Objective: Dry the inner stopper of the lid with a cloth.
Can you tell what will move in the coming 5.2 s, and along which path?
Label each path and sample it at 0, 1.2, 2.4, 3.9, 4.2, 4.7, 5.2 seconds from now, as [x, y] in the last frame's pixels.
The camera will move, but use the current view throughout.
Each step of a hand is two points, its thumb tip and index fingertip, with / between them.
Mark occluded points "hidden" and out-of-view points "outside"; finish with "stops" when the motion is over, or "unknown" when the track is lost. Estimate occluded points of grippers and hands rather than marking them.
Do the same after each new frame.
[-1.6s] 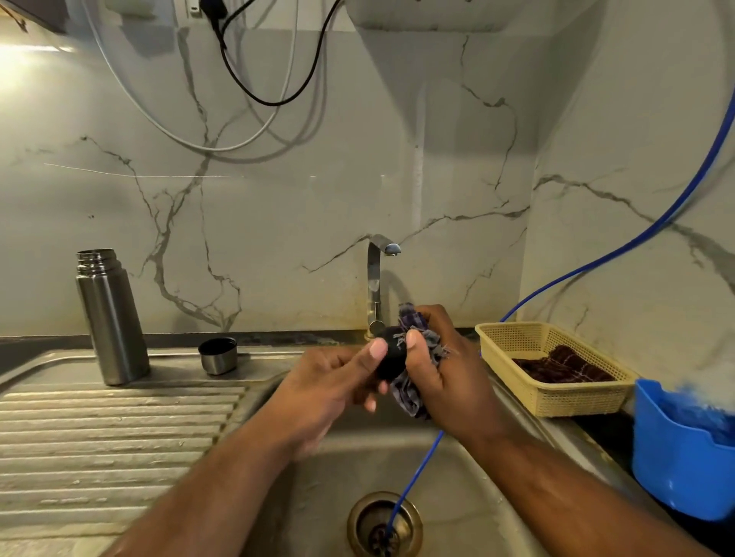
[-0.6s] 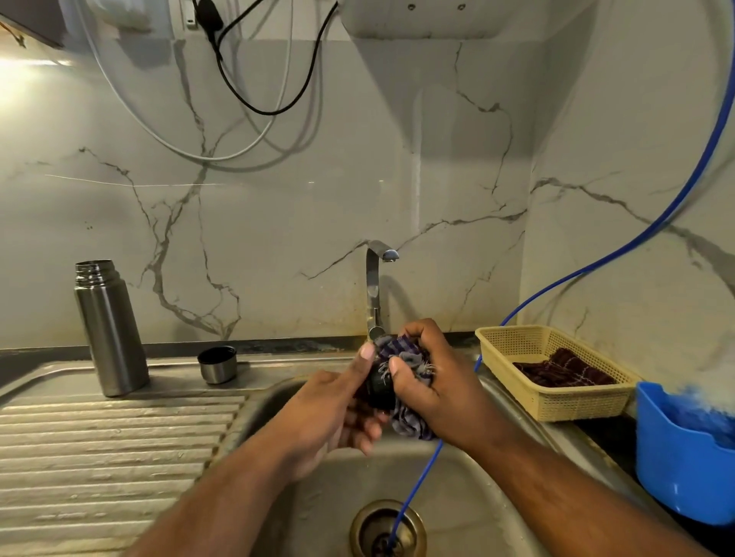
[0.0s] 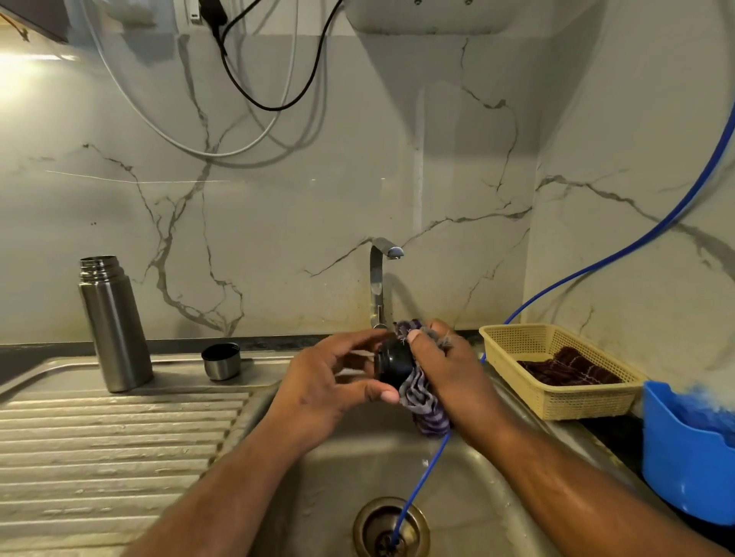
black thermos stopper: [393, 361] [391, 380] [380, 380] [390, 370] [388, 382] [388, 380] [393, 386]
purple checked cloth: [423, 385] [425, 415] [405, 380] [426, 385] [416, 383] [417, 385] [425, 414]
left hand: [401, 392]/[386, 338] [392, 384]/[404, 347] [376, 366]/[394, 363] [390, 385]/[392, 347] [381, 368]/[397, 390] [393, 361]/[394, 372] [392, 385]/[400, 358]
right hand: [409, 329]/[398, 338] [400, 352]/[376, 390] [386, 372]/[384, 333] [399, 340]/[392, 359] [390, 371]/[392, 345] [392, 351]/[399, 348] [395, 352]/[377, 382]

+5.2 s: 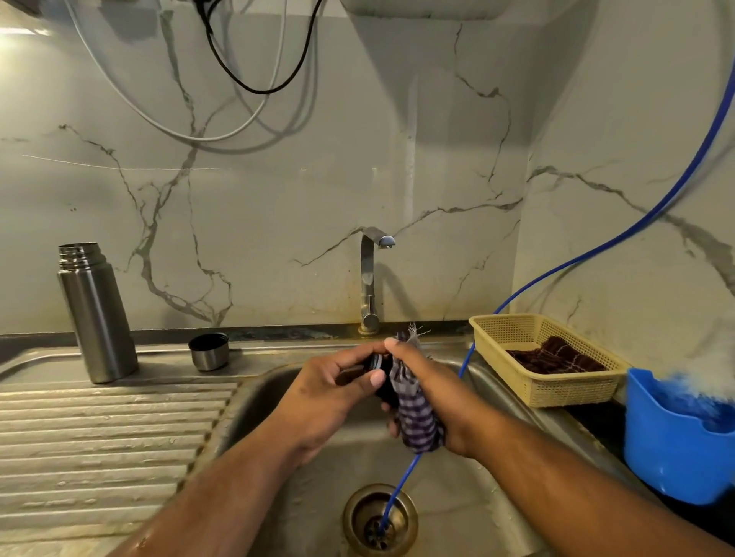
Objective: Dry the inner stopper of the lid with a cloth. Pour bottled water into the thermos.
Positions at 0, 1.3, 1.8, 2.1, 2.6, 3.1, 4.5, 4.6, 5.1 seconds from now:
black thermos stopper: [384, 374] [363, 373] [328, 359] [237, 350] [178, 378] stops
purple checked cloth: [416, 402] [523, 343] [544, 347] stops
left hand: [382, 374]/[391, 347] [376, 377]/[368, 343] [340, 361]/[333, 330] [248, 343]/[231, 324] [193, 373]/[178, 359] [207, 375]/[196, 352] [110, 468]/[138, 427] [47, 459]/[88, 428] [30, 406]/[57, 379]
right hand: [385, 341]/[368, 372] [520, 333]/[540, 320] [383, 334]/[387, 316] [341, 388]/[338, 371] [329, 393]/[326, 385] [334, 394]/[328, 388] [245, 448]/[255, 440] [212, 464]/[213, 435] [92, 350]/[91, 342]

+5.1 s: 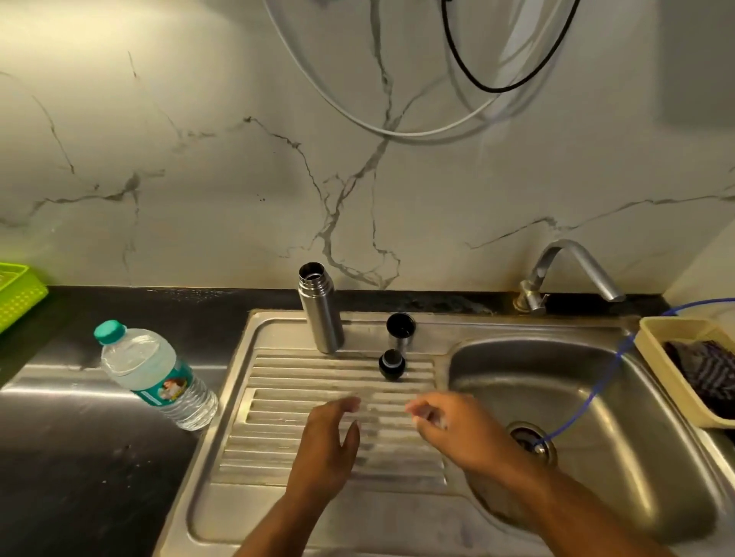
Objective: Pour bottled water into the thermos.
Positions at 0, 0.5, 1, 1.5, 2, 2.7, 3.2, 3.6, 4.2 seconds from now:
steel thermos: [320, 309] [321, 310] [295, 370] [281, 381] stops
clear plastic water bottle: [160, 380] [160, 380] [160, 380] [160, 380] [160, 380] [252, 471] [354, 467] [338, 473] [330, 503]
teal bottle cap: [109, 332] [109, 332] [109, 332] [109, 332] [109, 332] [213, 435] [339, 447] [277, 459] hidden
left hand: [355, 427]/[359, 405] [290, 454]/[295, 431] [241, 458]/[252, 445] [207, 455]/[214, 448] [159, 409]/[129, 347] [256, 521]/[249, 451] [360, 524]/[355, 438] [366, 519]/[349, 422] [364, 488]/[345, 459]
right hand: [414, 422]/[403, 409] [290, 306]/[321, 260] [252, 360]/[286, 327] [225, 383]/[282, 320] [236, 362]/[264, 328] [270, 449]/[270, 433] [335, 407]/[343, 396] [288, 436]/[310, 420] [289, 436]/[285, 397]

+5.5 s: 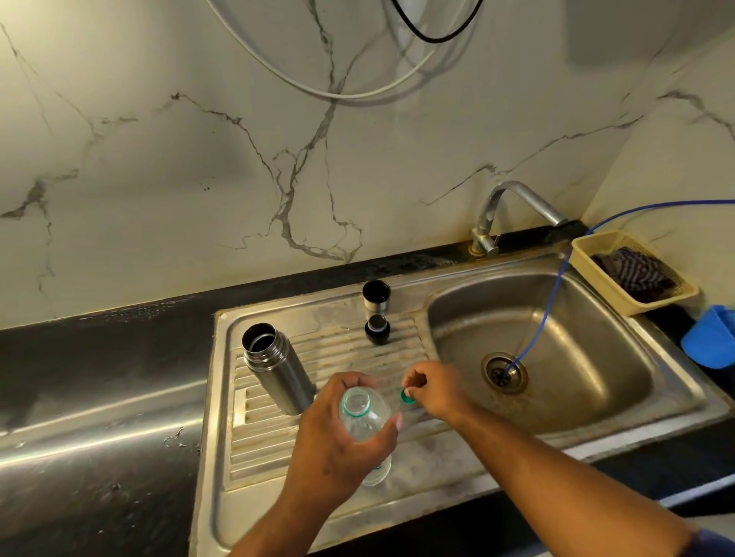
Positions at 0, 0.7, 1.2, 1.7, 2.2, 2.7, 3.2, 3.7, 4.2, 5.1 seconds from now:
steel thermos: [279, 370] [279, 370] [279, 370] [278, 375] [277, 383] stops
clear plastic water bottle: [366, 432] [362, 431] [363, 435] [360, 431] [342, 396] [340, 358] [353, 358] [357, 353] [360, 349] [363, 345]
teal bottle cap: [408, 396] hidden hidden hidden hidden hidden [376, 400] stops
left hand: [400, 422]/[372, 389] [406, 440]/[366, 380] [267, 378]/[217, 355] [291, 382]/[266, 334] [289, 391]/[270, 346] [286, 397]/[264, 349] [291, 397]/[266, 347] [287, 393]/[266, 345] stops
right hand: [408, 395]/[404, 391] [382, 445]/[366, 383] [330, 480]/[364, 376] [324, 465]/[358, 395] [311, 421]/[329, 354] [304, 392]/[303, 324] [322, 384]/[313, 323] [326, 380]/[313, 317] [330, 378]/[314, 313] [333, 374]/[317, 307]

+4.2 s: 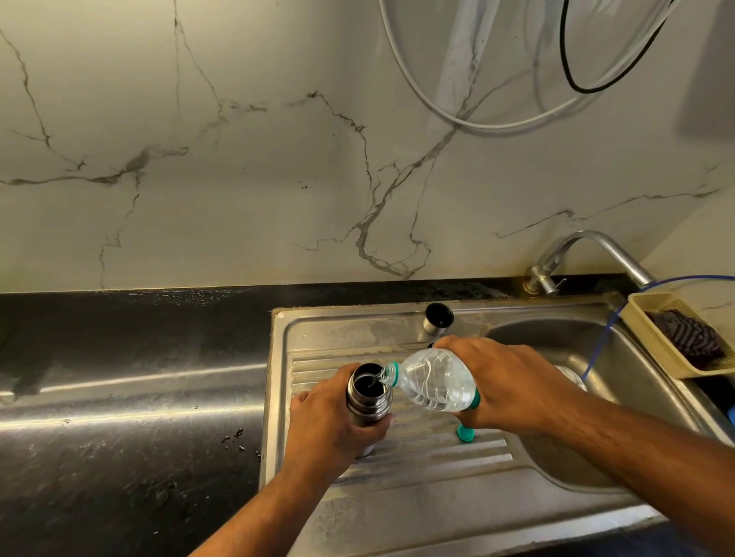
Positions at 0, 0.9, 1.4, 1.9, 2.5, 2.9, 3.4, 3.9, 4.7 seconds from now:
clear plastic water bottle: [473, 386] [477, 383] [477, 381] [478, 383] [482, 380] [483, 380] stops
right hand: [442, 411]/[427, 341] [447, 408]/[432, 335] [447, 405]/[431, 335] [448, 407]/[432, 338] [450, 405]/[433, 335] [451, 406]/[433, 336] [453, 405]/[433, 332] [456, 404]/[434, 331] [459, 403]/[435, 329]

